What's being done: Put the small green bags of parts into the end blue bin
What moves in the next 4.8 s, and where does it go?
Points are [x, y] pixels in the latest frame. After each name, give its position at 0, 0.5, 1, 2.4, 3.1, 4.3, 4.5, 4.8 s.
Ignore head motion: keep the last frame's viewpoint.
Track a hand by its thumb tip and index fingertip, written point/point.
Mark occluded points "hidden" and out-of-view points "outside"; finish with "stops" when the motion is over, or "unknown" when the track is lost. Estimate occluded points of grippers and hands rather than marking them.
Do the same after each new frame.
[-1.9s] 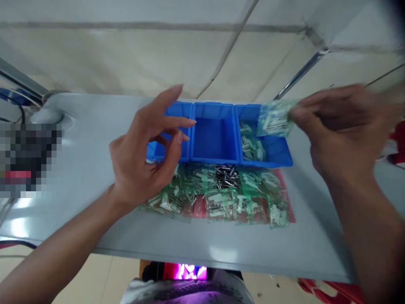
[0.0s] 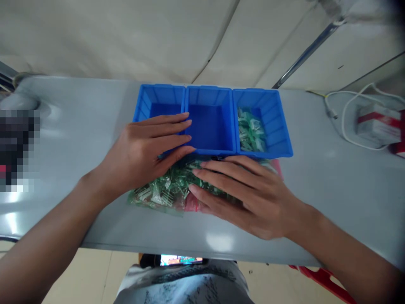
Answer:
small green bag of parts: [226, 183] [238, 167] [250, 151] [209, 141] [251, 127] stops
small green bag of parts: hidden hidden hidden hidden [185, 176] [185, 176] [185, 176] [166, 181]
left hand: [189, 152]/[198, 142] [186, 151]/[194, 143] [184, 147]/[210, 134] [198, 147]/[204, 110] [172, 123]/[174, 95] [188, 161]/[199, 138] [185, 146]/[196, 120] [161, 113]/[180, 113]
right hand: [209, 208]/[193, 191] [213, 219]/[204, 202] [266, 144]/[272, 105] [233, 160]/[220, 140] [276, 113]/[259, 104] [237, 160]/[224, 144] [224, 180]/[215, 166] [182, 214]/[166, 195]

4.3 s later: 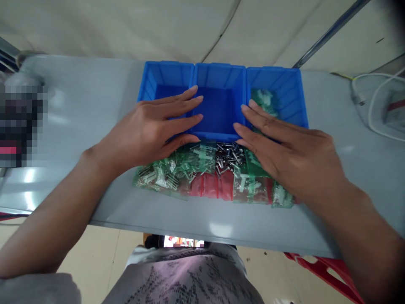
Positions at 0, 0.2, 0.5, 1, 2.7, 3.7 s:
small green bag of parts: [184, 163] [184, 163] [174, 161] [203, 124] [331, 105] [261, 112]
left hand: [194, 145]/[208, 119] [192, 127]/[205, 97] [169, 83]/[188, 88] [169, 72]/[186, 46] [172, 70]/[183, 46] [172, 110]/[189, 86]
right hand: [247, 146]/[235, 127] [232, 166]/[224, 149] [187, 198]/[171, 177] [223, 158]/[212, 125] [336, 80]/[315, 76] [267, 118]/[268, 115]

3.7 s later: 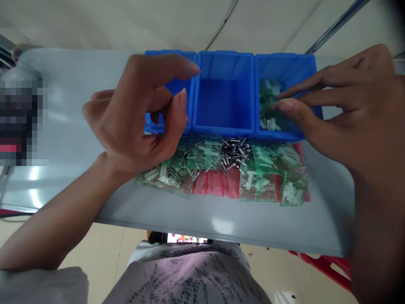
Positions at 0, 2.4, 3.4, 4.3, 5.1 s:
small green bag of parts: [206, 154] [232, 106] [284, 91] stops
small green bag of parts: [170, 177] [170, 177] [170, 177] [170, 177] [223, 148]
left hand: [175, 100]/[193, 72] [196, 109]/[212, 93] [192, 110]/[223, 89] [192, 113]/[211, 102] [201, 121]/[223, 56]
right hand: [278, 109]/[278, 106] [245, 146]/[274, 95] [269, 126]/[275, 99] [204, 190]/[181, 181] [255, 149]/[271, 104]

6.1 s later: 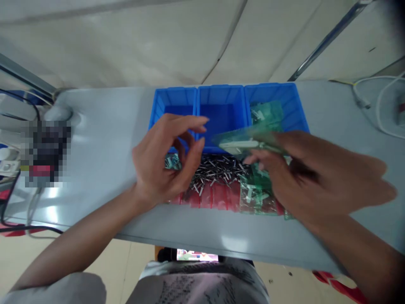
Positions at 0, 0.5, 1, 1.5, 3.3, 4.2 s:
small green bag of parts: [247, 144] [219, 138] [268, 107] [261, 119] [261, 119] hidden
small green bag of parts: [172, 161] [172, 161] [172, 161] [172, 161] [247, 142] [301, 110]
left hand: [200, 146]/[217, 122] [210, 146]/[212, 155] [184, 118]/[189, 96] [187, 122]/[196, 108] [200, 139]/[211, 110] [196, 139]/[215, 119]
right hand: [252, 157]/[250, 133] [235, 157]/[237, 123] [271, 91]/[273, 79] [250, 133]/[259, 124] [256, 145]/[251, 134] [304, 107]/[309, 85]

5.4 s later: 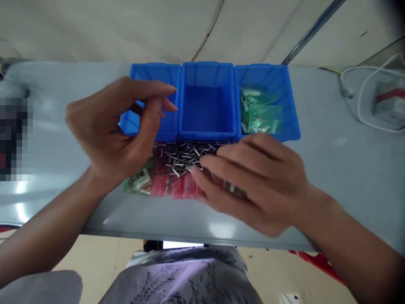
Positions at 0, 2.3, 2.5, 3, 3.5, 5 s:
small green bag of parts: [233, 187] [238, 126] [284, 87] [259, 101] stops
small green bag of parts: hidden hidden [142, 144] [142, 144] hidden [139, 157]
left hand: [150, 94]/[172, 89] [189, 136]/[207, 100] [171, 124]/[201, 82] [168, 128]/[196, 107] [155, 114]/[177, 97] unknown
right hand: [210, 186]/[211, 175] [262, 112]/[277, 64] [294, 74]/[301, 55] [244, 139]/[253, 98] [245, 140]/[257, 94] [132, 199]/[131, 182]

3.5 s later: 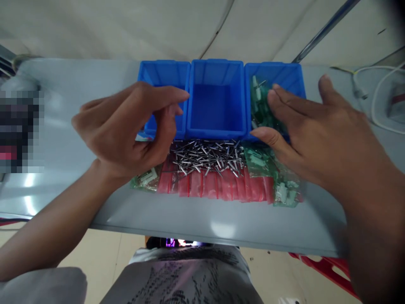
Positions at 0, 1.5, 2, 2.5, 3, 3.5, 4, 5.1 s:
small green bag of parts: [146, 179] [141, 178] [202, 154] [248, 121] [254, 115] [228, 120] [236, 125] [236, 124]
small green bag of parts: hidden [147, 155] [194, 175] [215, 163] stops
right hand: [255, 140]/[267, 94] [140, 195]/[138, 179] [197, 184]/[184, 178] [253, 139]/[249, 110] [256, 133]/[274, 91] [244, 147]/[269, 91] [247, 140]/[250, 125] [249, 145]/[283, 92]

